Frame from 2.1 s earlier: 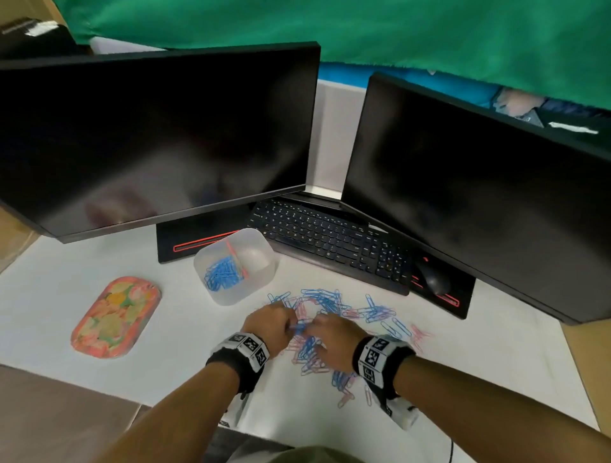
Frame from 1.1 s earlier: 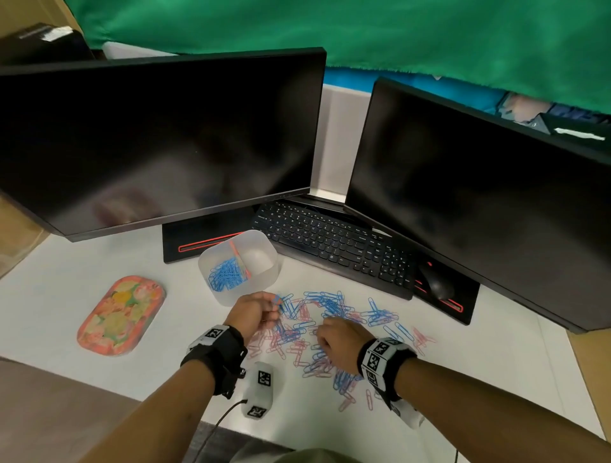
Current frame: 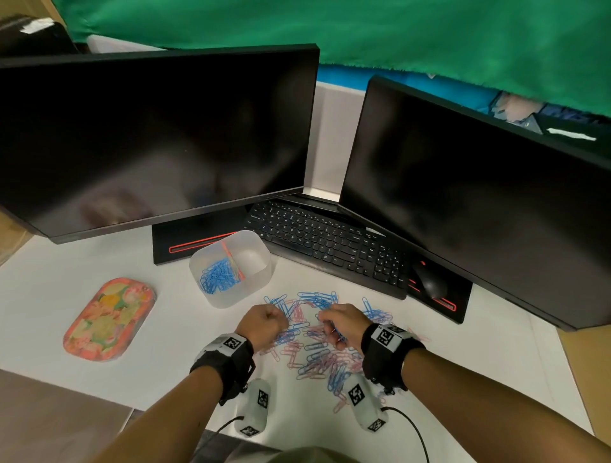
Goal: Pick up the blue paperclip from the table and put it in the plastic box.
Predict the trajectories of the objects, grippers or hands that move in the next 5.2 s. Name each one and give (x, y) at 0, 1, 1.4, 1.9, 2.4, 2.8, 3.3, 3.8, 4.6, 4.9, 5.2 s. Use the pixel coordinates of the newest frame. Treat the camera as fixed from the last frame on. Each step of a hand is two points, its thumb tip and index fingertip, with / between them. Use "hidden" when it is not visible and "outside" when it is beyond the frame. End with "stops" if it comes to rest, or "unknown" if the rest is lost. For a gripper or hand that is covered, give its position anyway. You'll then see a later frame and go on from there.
bunch of blue paperclips: (269, 309) (280, 314) (270, 312) (209, 265) hidden hidden hidden hidden hidden hidden hidden
bunch of blue paperclips: (337, 335) (324, 328) (318, 324) (250, 267) hidden hidden hidden hidden hidden hidden hidden
left hand: (283, 323)/(285, 325) (276, 317)/(285, 318) (272, 307)/(279, 312) (205, 249)/(211, 249) (218, 252)/(222, 252) (255, 267)/(263, 267) (260, 327)/(267, 323) (254, 320)/(262, 320) (251, 327)/(258, 327) (253, 322)/(255, 324) (255, 321)/(254, 324)
right hand: (321, 318)/(326, 323) (304, 309)/(305, 317) (301, 311)/(301, 314) (240, 260)/(236, 264) (242, 254)/(238, 254) (307, 299)/(303, 308) (309, 323)/(296, 322) (314, 325)/(306, 319) (322, 325)/(313, 320) (320, 325)/(312, 319) (318, 325)/(309, 319)

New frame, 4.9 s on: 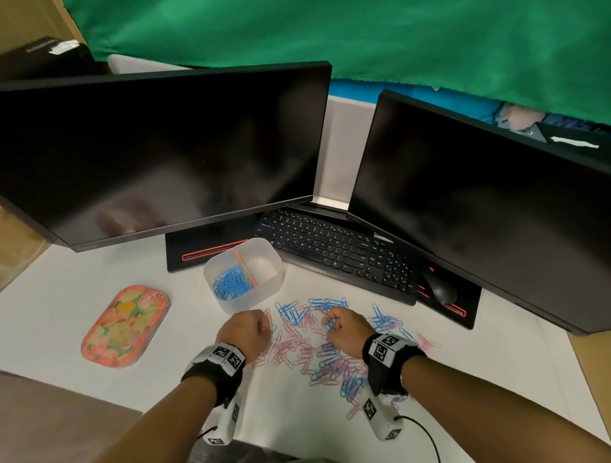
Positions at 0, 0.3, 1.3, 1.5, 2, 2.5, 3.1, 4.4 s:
left hand: (266, 328)/(268, 330) (267, 327)/(267, 331) (223, 277)/(220, 265) (237, 274)/(244, 268) (277, 311)/(290, 302) (272, 314)/(280, 308) (257, 308)/(263, 304) (277, 320)/(275, 315)
right hand: (332, 331)/(324, 325) (330, 330)/(321, 324) (243, 268)/(238, 265) (277, 273)/(267, 271) (335, 313)/(332, 320) (328, 311)/(323, 316) (296, 315)/(282, 309) (303, 316)/(307, 315)

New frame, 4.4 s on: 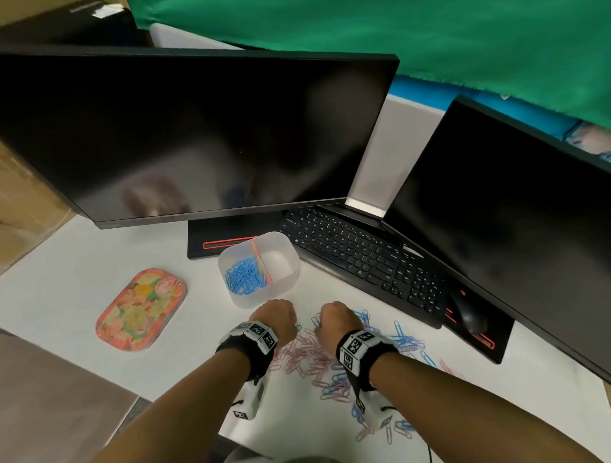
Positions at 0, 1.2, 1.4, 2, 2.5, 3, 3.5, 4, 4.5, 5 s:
bunch of blue paperclips: hidden (311, 333) (313, 328) (264, 268) hidden hidden hidden hidden hidden hidden
left hand: (294, 325)/(291, 319) (291, 324)/(294, 327) (299, 319)/(300, 318) (240, 254)/(244, 250) (248, 255)/(255, 252) (334, 349)/(341, 353) (329, 368)/(336, 367) (302, 358)/(315, 358) (299, 360)/(313, 351) (304, 348)/(308, 343)
right hand: (321, 325)/(326, 323) (323, 337)/(316, 327) (321, 330)/(317, 327) (263, 273)/(261, 272) (262, 268)/(253, 260) (379, 346)/(366, 349) (382, 415)/(374, 398) (386, 406)/(378, 394) (373, 416)/(363, 410) (373, 404)/(361, 397)

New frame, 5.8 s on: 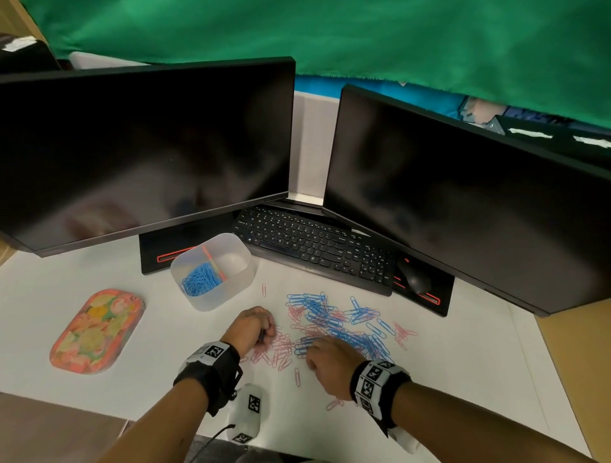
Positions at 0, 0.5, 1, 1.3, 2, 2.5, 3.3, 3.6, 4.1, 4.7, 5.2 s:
bunch of blue paperclips: (262, 335) hidden hidden hidden hidden (283, 329) hidden hidden hidden hidden hidden
bunch of blue paperclips: hidden hidden hidden hidden hidden (348, 330) hidden hidden hidden (375, 336) (369, 336)
left hand: (261, 328)/(270, 327) (297, 344)/(307, 347) (292, 340)/(299, 339) (288, 341)/(298, 341) (291, 335)/(301, 336) (285, 321)/(290, 321) (298, 337)/(306, 336) (298, 336)/(302, 338) (292, 321)/(293, 323) (297, 333)/(298, 335) (298, 337)/(304, 341)
right hand: (321, 364)/(313, 367) (343, 330)/(340, 329) (351, 356)/(349, 360) (350, 376)/(338, 373) (351, 371)/(337, 367) (341, 316)/(343, 329) (361, 362)/(345, 362) (366, 371)/(345, 366) (357, 351)/(351, 357) (361, 324)/(355, 321) (362, 325)/(352, 319)

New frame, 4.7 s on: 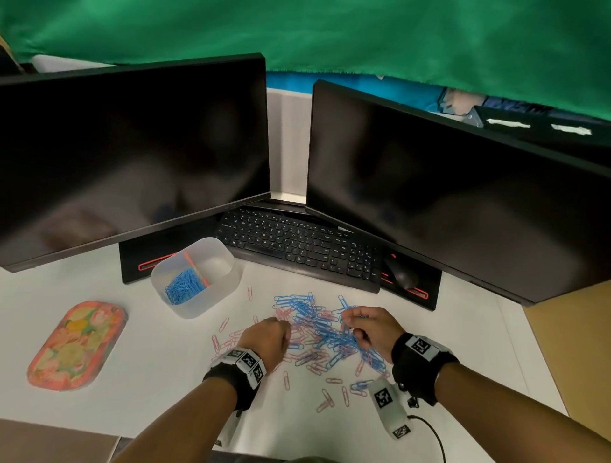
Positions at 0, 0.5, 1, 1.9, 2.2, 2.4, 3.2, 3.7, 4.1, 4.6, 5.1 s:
bunch of blue paperclips: hidden hidden (276, 322) (166, 287) hidden hidden hidden hidden hidden hidden hidden
bunch of blue paperclips: (363, 335) (357, 335) (348, 338) (193, 273) hidden hidden hidden hidden hidden hidden hidden
bunch of blue paperclips: hidden hidden hidden hidden hidden hidden hidden hidden (311, 313) (305, 316) (299, 320)
left hand: (284, 336)/(286, 338) (286, 340)/(292, 343) (283, 325)/(294, 316) (158, 256)/(165, 259) (180, 255)/(187, 252) (237, 274)/(246, 275) (326, 332)/(332, 333) (318, 318)/(331, 321) (304, 310)/(319, 304) (304, 336)/(311, 340) (301, 323)/(312, 320)
right hand: (348, 323)/(342, 321) (349, 324)/(340, 319) (339, 329)/(329, 323) (187, 267)/(181, 268) (207, 268)/(195, 263) (280, 281)/(270, 281) (370, 360)/(376, 357) (382, 352)/(381, 357) (392, 342)/(380, 333) (378, 344)/(386, 348) (379, 353)/(382, 357)

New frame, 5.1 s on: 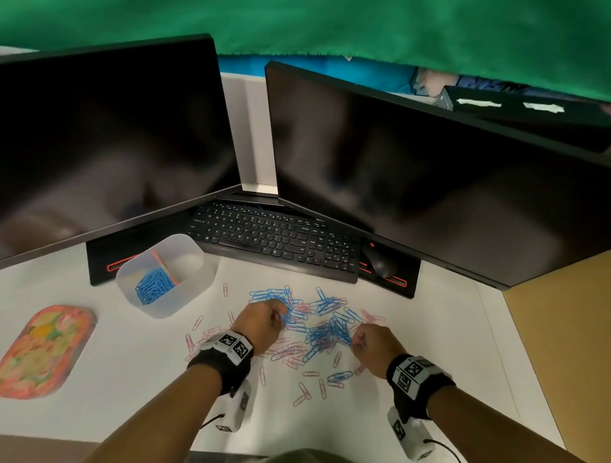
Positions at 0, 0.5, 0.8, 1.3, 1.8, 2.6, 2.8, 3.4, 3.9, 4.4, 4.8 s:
bunch of blue paperclips: (272, 315) (264, 319) hidden hidden hidden hidden hidden hidden (259, 312) (258, 306) (202, 295)
bunch of blue paperclips: hidden hidden hidden (352, 334) (360, 343) hidden hidden hidden (318, 329) (294, 315) (275, 304)
left hand: (276, 317)/(287, 314) (270, 308)/(274, 311) (275, 317)/(273, 328) (270, 346)/(275, 349) (273, 343)/(276, 345) (262, 327)/(276, 324) (259, 324)/(275, 324) (256, 319)/(276, 313) (274, 311)/(283, 311) (267, 302)/(277, 297) (206, 290)/(212, 283)
right hand: (356, 344)/(358, 347) (339, 323)/(348, 323) (348, 317)/(351, 322) (347, 322)/(341, 322) (341, 327)/(344, 332) (345, 370)/(341, 371) (342, 368)/(339, 368) (343, 365)/(332, 360) (303, 308)/(308, 324) (280, 317)/(289, 323) (262, 310)/(269, 314)

